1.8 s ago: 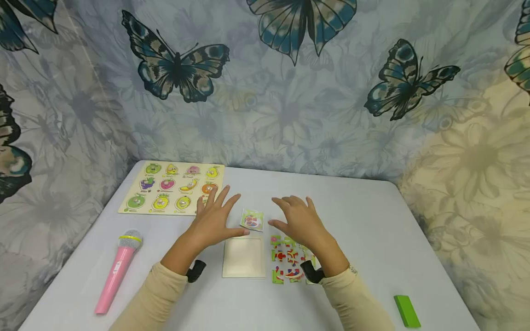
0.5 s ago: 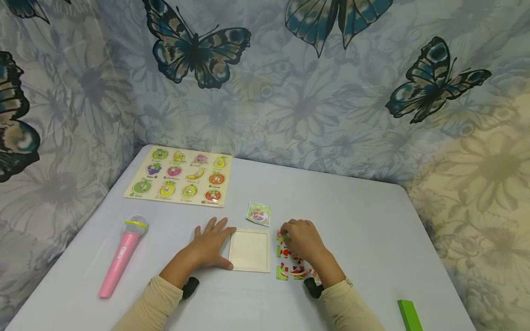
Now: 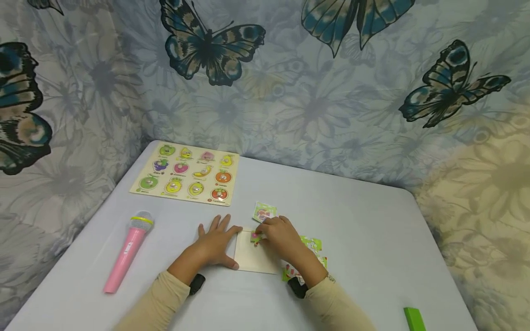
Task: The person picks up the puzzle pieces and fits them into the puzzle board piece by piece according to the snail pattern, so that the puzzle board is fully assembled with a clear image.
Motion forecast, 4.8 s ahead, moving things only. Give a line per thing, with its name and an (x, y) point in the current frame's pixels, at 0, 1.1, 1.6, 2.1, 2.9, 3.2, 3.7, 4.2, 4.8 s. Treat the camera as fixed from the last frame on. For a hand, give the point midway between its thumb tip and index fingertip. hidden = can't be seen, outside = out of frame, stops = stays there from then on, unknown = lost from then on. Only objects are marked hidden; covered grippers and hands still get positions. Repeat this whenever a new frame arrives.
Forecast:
green edge puzzle piece with white spots: hidden hidden (303, 241) (303, 241) (258, 238) stops
right hand: (267, 240) (274, 238) (307, 244) (307, 245) (264, 241) (260, 242) (260, 241) (275, 240) (326, 249)

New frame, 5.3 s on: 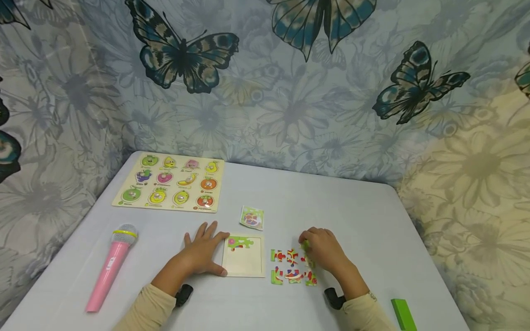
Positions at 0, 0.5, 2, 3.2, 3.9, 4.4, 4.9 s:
green corner puzzle piece with white marks: (306, 246) (287, 241) (257, 243) stops
green and red edge puzzle piece: (277, 256) (277, 256) hidden (278, 256) (251, 252) (235, 253) (233, 253)
right hand: (311, 248) (292, 245) (271, 248) (286, 258) (260, 253) (242, 256) (241, 254)

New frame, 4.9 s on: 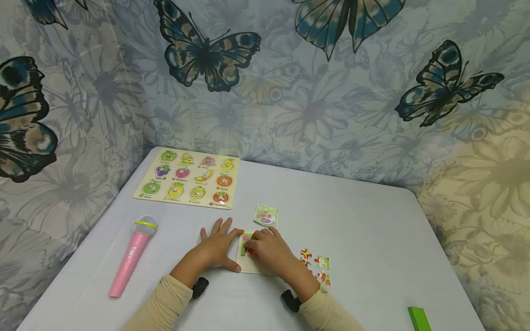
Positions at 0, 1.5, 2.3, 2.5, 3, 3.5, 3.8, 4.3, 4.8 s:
red patterned center puzzle piece: (306, 256) (306, 256) (282, 253) (269, 252) (259, 251) stops
right hand: (255, 252) (315, 259) (291, 256) (279, 254) (268, 253) (267, 253) (273, 254) (319, 256) (333, 263)

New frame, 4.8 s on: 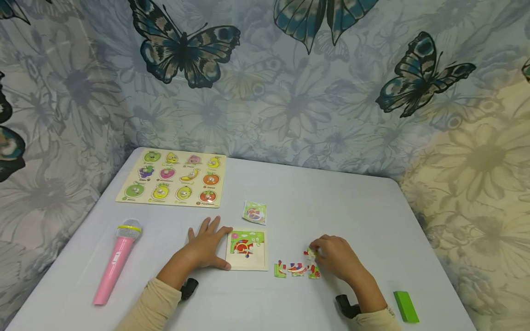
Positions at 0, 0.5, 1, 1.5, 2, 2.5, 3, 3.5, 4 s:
green, white and red edge puzzle piece: (311, 254) (310, 253) (273, 248) (257, 248) stops
mostly green corner puzzle piece: (280, 270) (280, 270) (280, 270) (280, 270) (280, 270) (280, 270) (278, 271) (257, 263) (236, 258)
right hand: (321, 255) (319, 255) (283, 250) (265, 252) (266, 252) (281, 263) (288, 274) (268, 264) (244, 261)

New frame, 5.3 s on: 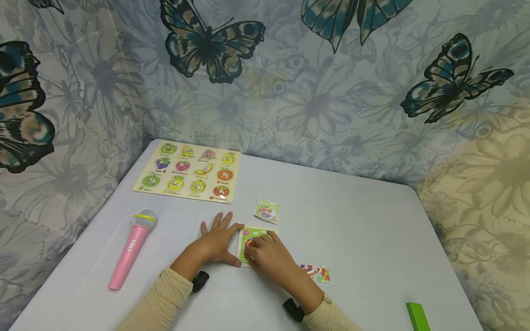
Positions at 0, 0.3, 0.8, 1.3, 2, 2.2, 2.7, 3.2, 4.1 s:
red and purple striped puzzle piece: (308, 269) (308, 269) (308, 270) (307, 272) (297, 265) (276, 261) (257, 256) stops
right hand: (254, 259) (254, 260) (281, 262) (316, 275) (308, 268) (287, 264) (264, 260) (264, 261) (332, 279)

